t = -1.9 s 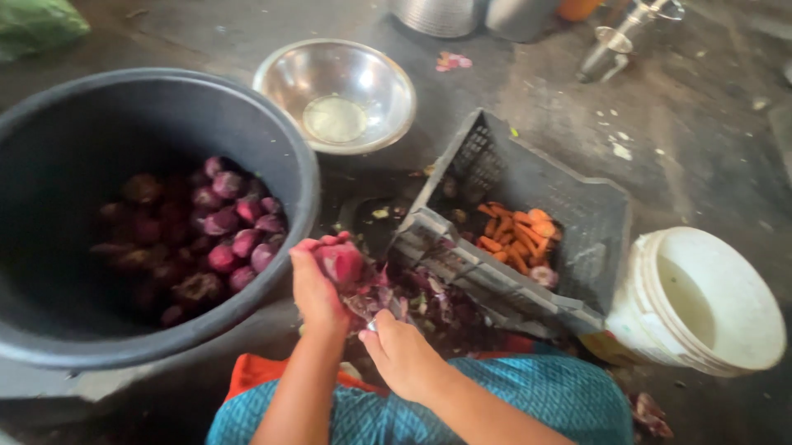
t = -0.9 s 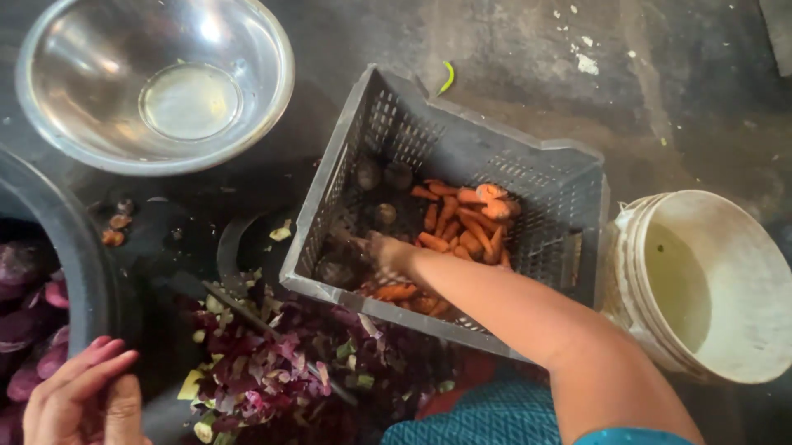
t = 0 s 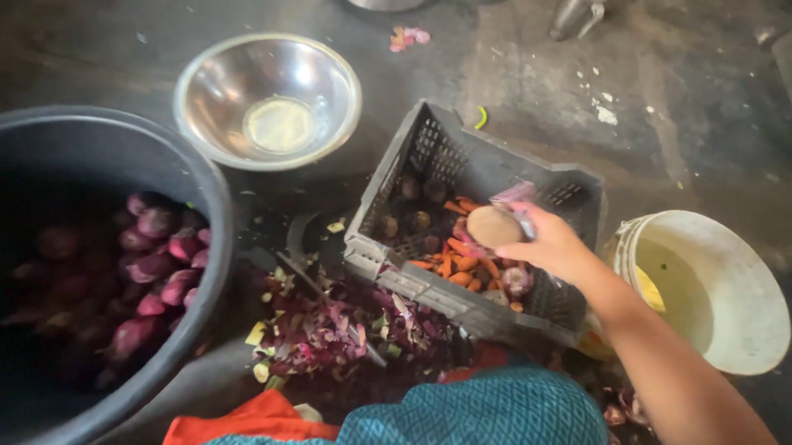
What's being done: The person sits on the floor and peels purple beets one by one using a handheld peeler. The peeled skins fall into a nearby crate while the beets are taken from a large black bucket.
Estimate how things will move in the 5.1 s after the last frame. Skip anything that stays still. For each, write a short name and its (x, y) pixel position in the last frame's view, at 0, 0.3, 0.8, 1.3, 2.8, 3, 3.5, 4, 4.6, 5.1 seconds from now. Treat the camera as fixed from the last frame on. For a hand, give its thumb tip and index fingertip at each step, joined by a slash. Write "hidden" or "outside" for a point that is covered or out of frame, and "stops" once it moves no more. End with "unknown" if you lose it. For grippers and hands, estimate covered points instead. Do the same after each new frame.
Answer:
metal handheld peeler: (521, 210) (558, 270) (479, 384) (435, 370) (391, 394) (389, 407) (402, 364) (396, 353) (327, 323) (336, 326)
large round beet: (493, 226) (523, 259) (429, 398) (323, 398) (316, 390) (327, 404) (304, 376) (281, 348) (317, 355) (288, 322)
left hand: (430, 414)/(455, 392) outside unknown
right hand: (502, 250)/(504, 207) (534, 298)/(536, 256) (443, 444)/(436, 376) (418, 413)/(423, 384) (398, 417)/(397, 387) (390, 425)/(390, 394) (412, 384)/(407, 357) (404, 372)/(395, 369) (312, 385)/(313, 324) (341, 351)/(331, 332)

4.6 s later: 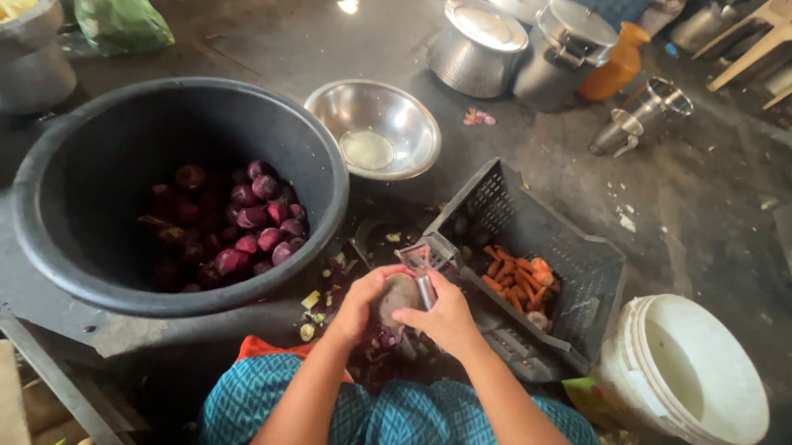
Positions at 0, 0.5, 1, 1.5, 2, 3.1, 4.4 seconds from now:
metal handheld peeler: (420, 271) (416, 282) (366, 274) (397, 342) (367, 267) (368, 272) (374, 299)
large round beet: (398, 298) (374, 274) (356, 278) (338, 264) (348, 275) (353, 280) (355, 277)
left hand: (379, 274)/(400, 265) (355, 245)/(370, 246) (337, 246)/(352, 251) (308, 237)/(331, 237) (331, 251)/(345, 244) (330, 250)/(350, 247) (336, 247)/(351, 250)
right hand: (396, 314)/(408, 270) (418, 300)/(408, 287) (369, 286)/(384, 298) (394, 342)/(401, 355) (369, 273)/(379, 289) (368, 281)/(380, 294) (371, 318)/(382, 320)

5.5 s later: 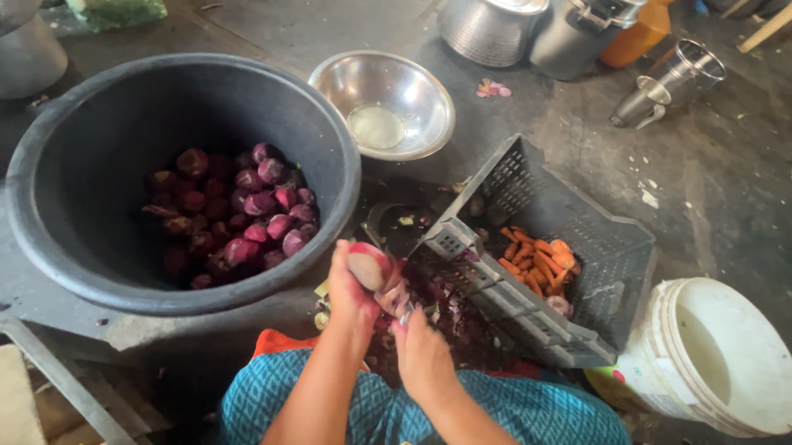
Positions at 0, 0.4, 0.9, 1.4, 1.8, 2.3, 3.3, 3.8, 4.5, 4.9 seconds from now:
metal handheld peeler: (400, 309) (425, 274) (394, 295) (411, 267) (395, 282) (405, 321) (398, 301) (399, 309) (429, 313) (446, 294)
large round beet: (369, 267) (379, 261) (360, 264) (380, 268) (371, 270) (370, 259) (376, 276) (379, 278) (379, 262) (416, 288)
left hand: (344, 241)/(362, 247) (357, 244)/(369, 230) (344, 244)/(351, 236) (348, 243)/(373, 237) (332, 250)/(367, 248) (339, 243)/(366, 228) (325, 260)/(368, 252) (333, 261)/(371, 252) (353, 253)/(369, 237) (390, 275)/(402, 240)
right hand: (400, 328)/(415, 322) (429, 295)/(437, 299) (390, 312)/(404, 318) (415, 288)/(425, 296) (391, 301)/(404, 308) (405, 334)/(413, 333) (395, 320)/(405, 325) (396, 324)/(399, 329) (427, 326)/(426, 329) (411, 304)/(431, 282)

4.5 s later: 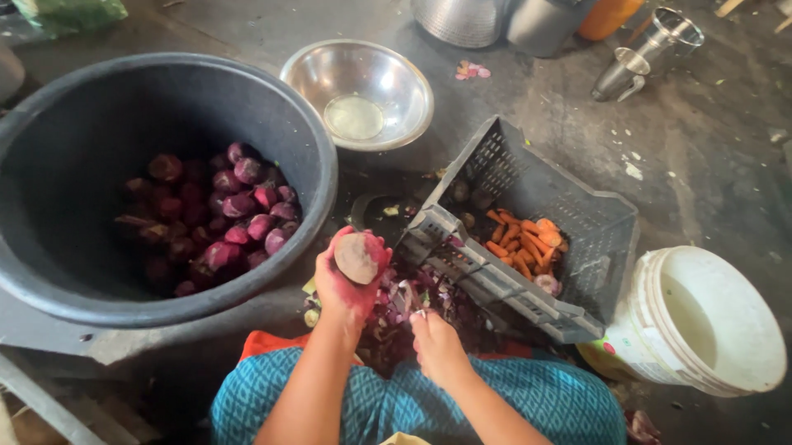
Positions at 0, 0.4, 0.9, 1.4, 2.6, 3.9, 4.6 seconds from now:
metal handheld peeler: (413, 304) (427, 284) (413, 260) (387, 272) (383, 286) (391, 255) (386, 273)
large round beet: (359, 257) (397, 280) (375, 266) (357, 267) (352, 266) (367, 259) (371, 267)
left hand: (332, 250)/(347, 233) (368, 269)/(379, 233) (355, 244)/(364, 244) (343, 243)/(343, 236) (332, 241)/(338, 238) (347, 242)/(367, 242) (350, 239)/(370, 248)
right hand: (412, 317)/(413, 320) (392, 297)/(411, 274) (406, 280)/(414, 265) (390, 288)/(405, 293) (381, 305)/(396, 311) (399, 274)/(404, 275) (385, 292)/(400, 292)

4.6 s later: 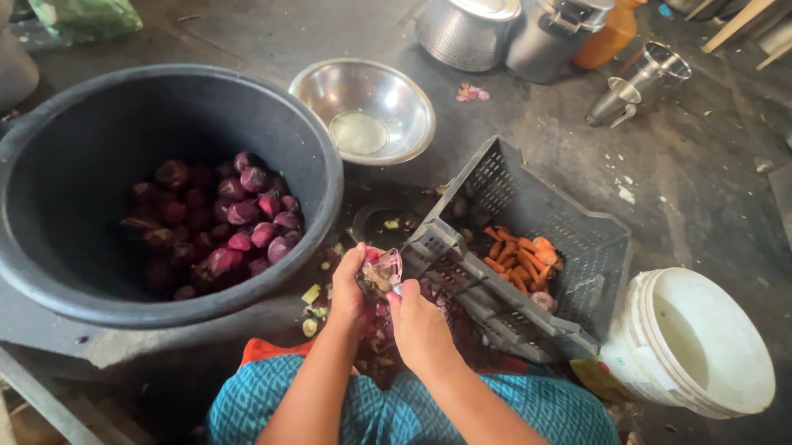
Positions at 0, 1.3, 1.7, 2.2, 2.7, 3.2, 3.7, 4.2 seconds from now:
metal handheld peeler: (392, 277) (386, 272) (393, 299) (426, 289) (386, 272) (415, 270) (378, 278) (413, 289)
large round beet: (377, 271) (367, 272) (369, 279) (366, 255) (364, 265) (361, 256) (356, 266) (360, 259)
left hand: (359, 243)/(378, 252) (348, 248)/(360, 246) (353, 248)/(364, 248) (330, 236)/(364, 235) (343, 242)/(351, 241) (338, 238)/(359, 240) (343, 247)/(354, 249) (336, 243)/(355, 234)
right hand: (392, 296)/(405, 297) (386, 290)/(395, 294) (393, 317)/(401, 319) (429, 308)/(425, 305) (387, 293)/(395, 294) (419, 292)/(415, 297) (379, 291)/(385, 296) (417, 308)/(414, 313)

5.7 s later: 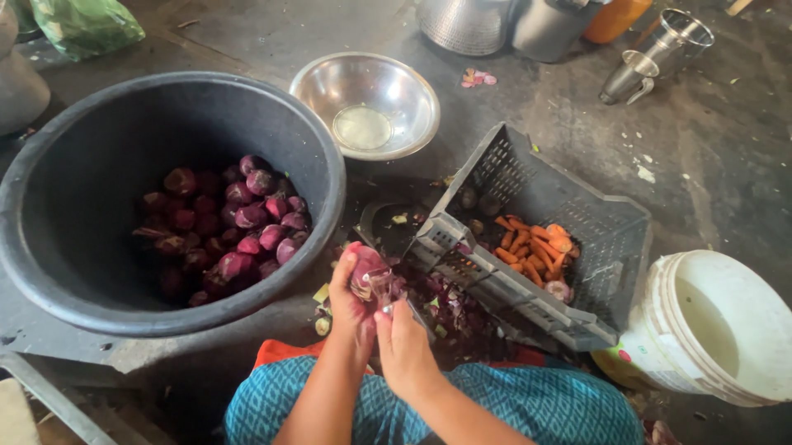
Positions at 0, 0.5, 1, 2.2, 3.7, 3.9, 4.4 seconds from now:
metal handheld peeler: (385, 298) (426, 257) (410, 254) (387, 287) (385, 318) (419, 266) (400, 260)
large round beet: (368, 272) (366, 268) (388, 280) (361, 269) (347, 268) (361, 264) (377, 274)
left hand: (343, 252)/(351, 245) (339, 241)/(376, 236) (363, 253)/(389, 255) (339, 248)/(361, 247) (333, 258)/(350, 244) (345, 252)/(366, 244) (358, 254)/(378, 252)
right hand: (375, 323)/(382, 323) (399, 297)/(420, 288) (386, 301)/(408, 264) (388, 309)/(404, 311) (384, 328)/(395, 327) (412, 289)/(420, 298) (382, 303)/(393, 289)

